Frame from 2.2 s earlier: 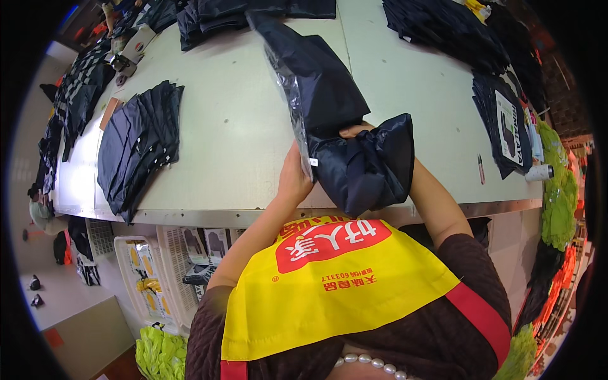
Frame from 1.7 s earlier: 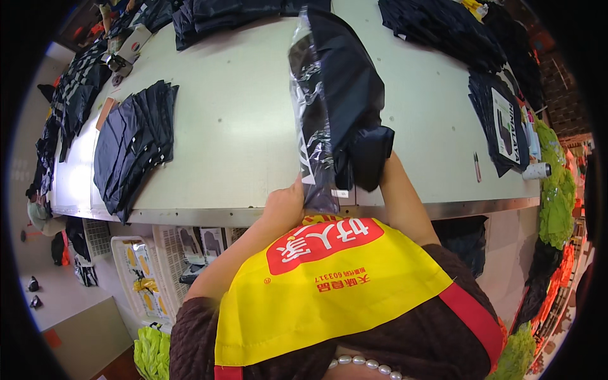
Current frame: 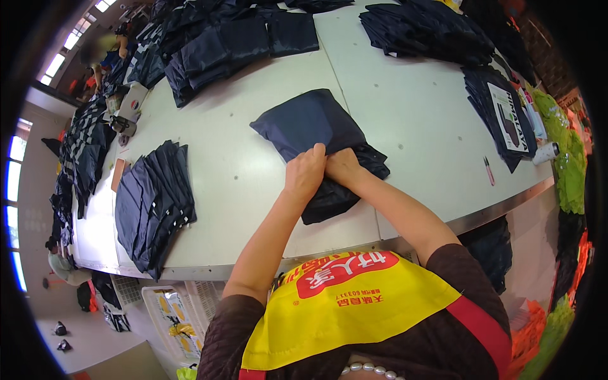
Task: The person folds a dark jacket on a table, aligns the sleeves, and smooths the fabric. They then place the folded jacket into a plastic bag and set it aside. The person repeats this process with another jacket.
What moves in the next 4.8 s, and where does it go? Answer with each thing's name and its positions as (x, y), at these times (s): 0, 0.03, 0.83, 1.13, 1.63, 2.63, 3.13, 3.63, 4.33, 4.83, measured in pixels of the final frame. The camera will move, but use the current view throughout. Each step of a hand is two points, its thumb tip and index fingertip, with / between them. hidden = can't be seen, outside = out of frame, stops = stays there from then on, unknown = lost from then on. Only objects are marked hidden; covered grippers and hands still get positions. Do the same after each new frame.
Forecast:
navy packaging bag with clear printed front: (306, 123) (307, 122) (299, 120) (292, 124) (314, 145) (327, 144) (314, 137) (314, 133) (315, 136) (313, 128)
folded dark navy jacket: (337, 190) (338, 190) (334, 187) (348, 160) (370, 200) (337, 205) (328, 183) (306, 164) (307, 178) (292, 156)
left hand: (322, 157)/(319, 155) (323, 155)/(320, 153) (317, 153)/(317, 140) (320, 152)/(322, 144) (349, 189)/(349, 170) (301, 189)/(308, 169) (304, 214)/(316, 201) (331, 208)/(332, 202) (322, 200)/(323, 189) (319, 191)/(312, 186)
right hand: (323, 166)/(319, 158) (322, 161)/(318, 152) (305, 134)/(303, 127) (293, 139)/(292, 131) (335, 185)/(330, 177) (349, 212)/(333, 200) (347, 180)/(322, 172) (340, 170)/(319, 153) (332, 178)/(309, 161) (330, 157)/(305, 137)

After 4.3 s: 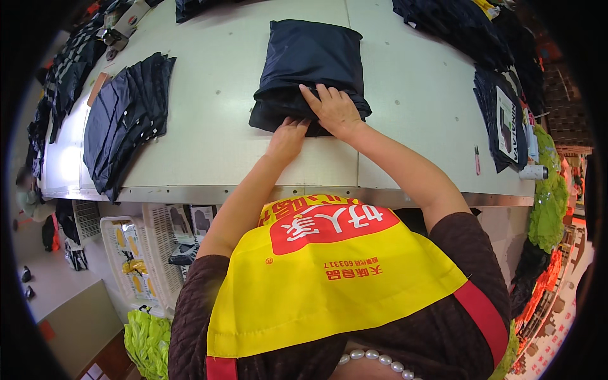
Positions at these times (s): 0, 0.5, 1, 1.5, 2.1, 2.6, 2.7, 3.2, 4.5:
navy packaging bag with clear printed front: (313, 65) (314, 55) (303, 63) (307, 65) (313, 68) (311, 77) (312, 77) (307, 91) (312, 96)
folded dark navy jacket: (295, 103) (285, 76) (292, 108) (350, 108) (319, 111) (309, 115) (308, 115) (294, 130) (284, 130)
left hand: (303, 132)/(307, 121) (302, 121)/(296, 116) (290, 133)/(284, 131) (288, 132)/(279, 126) (324, 136)/(321, 134) (327, 137)/(324, 133) (326, 139)/(323, 136) (346, 148)/(345, 143) (283, 153)/(274, 149)
right hand: (320, 110)/(302, 85) (325, 87)/(304, 61) (316, 118)/(295, 90) (303, 121)/(288, 122) (360, 112)/(351, 98) (350, 132)/(341, 112) (349, 134)/(341, 116) (336, 130)/(332, 125) (303, 120)/(298, 115)

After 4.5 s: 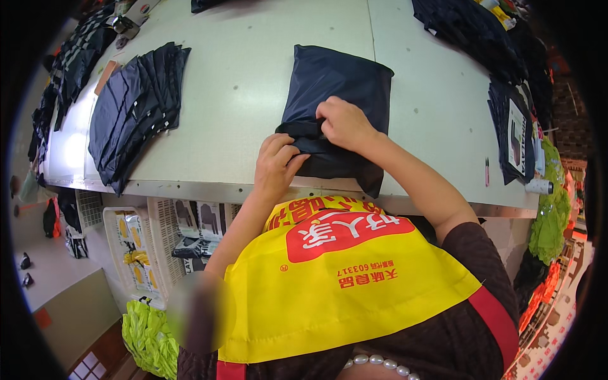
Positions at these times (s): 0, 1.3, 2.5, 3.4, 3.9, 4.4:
navy packaging bag with clear printed front: (337, 100) (333, 105) (344, 111) (353, 116) (352, 121) (348, 125)
left hand: (304, 155)/(295, 151) (318, 153)/(315, 146) (334, 149)/(330, 146) (347, 154)/(342, 153) (317, 143)/(307, 132) (316, 131)/(316, 129)
right hand: (326, 122)/(321, 117) (365, 145)/(362, 130) (390, 148)/(394, 134) (409, 151)/(410, 157) (350, 155)/(357, 160) (367, 191)/(371, 156)

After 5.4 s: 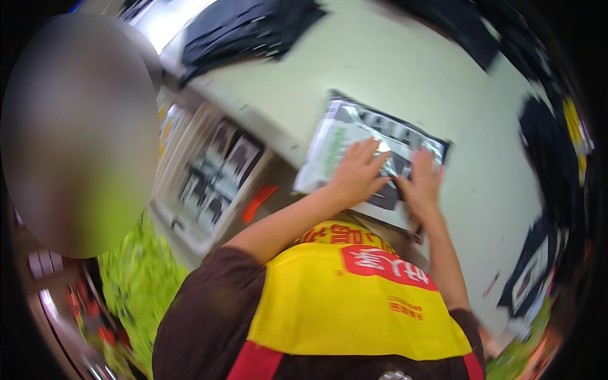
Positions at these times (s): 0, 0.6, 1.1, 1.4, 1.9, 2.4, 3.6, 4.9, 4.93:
navy packaging bag with clear printed front: (375, 157) (292, 170) (193, 138) (193, 138) hidden hidden hidden hidden hidden
dark navy hooded jacket: hidden hidden hidden hidden (427, 297) (427, 297) (395, 282) (303, 245) (311, 232)
left hand: (383, 178)/(385, 151) (230, 192)/(226, 187) (181, 169)/(175, 174) (238, 187)/(238, 189) (416, 228)/(429, 220) (455, 228)/(467, 212) (380, 296)/(413, 291) (217, 150)/(220, 143) (215, 148)/(219, 140)
right hand: (402, 178)/(420, 153) (316, 190)/(327, 168) (213, 145)/(215, 130) (297, 220)/(305, 213) (355, 278)/(356, 281) (408, 310)/(400, 309) outside/(373, 349) (357, 379)/(365, 362) (356, 369)/(363, 351)

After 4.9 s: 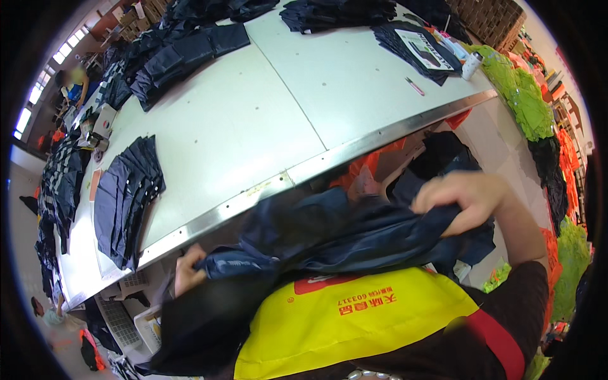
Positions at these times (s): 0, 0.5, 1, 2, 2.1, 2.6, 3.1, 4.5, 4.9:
dark navy hooded jacket: (313, 242) (288, 128) (291, 143) (272, 135) (276, 144) (275, 147) (279, 149) (273, 150) (274, 146)
left hand: (195, 259)/(193, 252) (140, 143)/(139, 139) (229, 166)/(218, 154) (297, 122)/(283, 110) (294, 130)/(281, 126) (245, 152)/(233, 151) (268, 142)/(271, 142) (235, 131)/(232, 130) (200, 159)/(218, 155)
right hand: (442, 237)/(424, 222) (377, 11)/(371, 2) (326, 97)/(323, 83) (286, 117)/(280, 111) (299, 110)/(300, 112) (301, 89)/(290, 81) (316, 105)/(309, 110) (288, 148)/(285, 148) (286, 134)/(284, 135)

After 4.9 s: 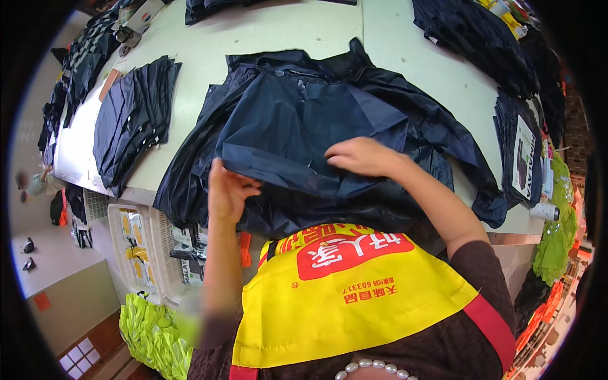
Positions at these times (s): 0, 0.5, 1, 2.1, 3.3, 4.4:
dark navy hooded jacket: (318, 147) (322, 146) (311, 146) (332, 151) (313, 142) (316, 144)
pink thread snips: hidden hidden hidden hidden (488, 197) (447, 89)
left hand: (219, 159)/(242, 161) (226, 124)/(227, 114) (196, 121)/(202, 116) (284, 127)/(264, 105) (197, 89)/(199, 86) (254, 104)/(250, 95)
right hand: (336, 169)/(334, 160) (408, 95)/(418, 84) (376, 150)/(386, 143) (401, 100)/(411, 92) (487, 206)/(491, 207) (446, 91)/(453, 91)

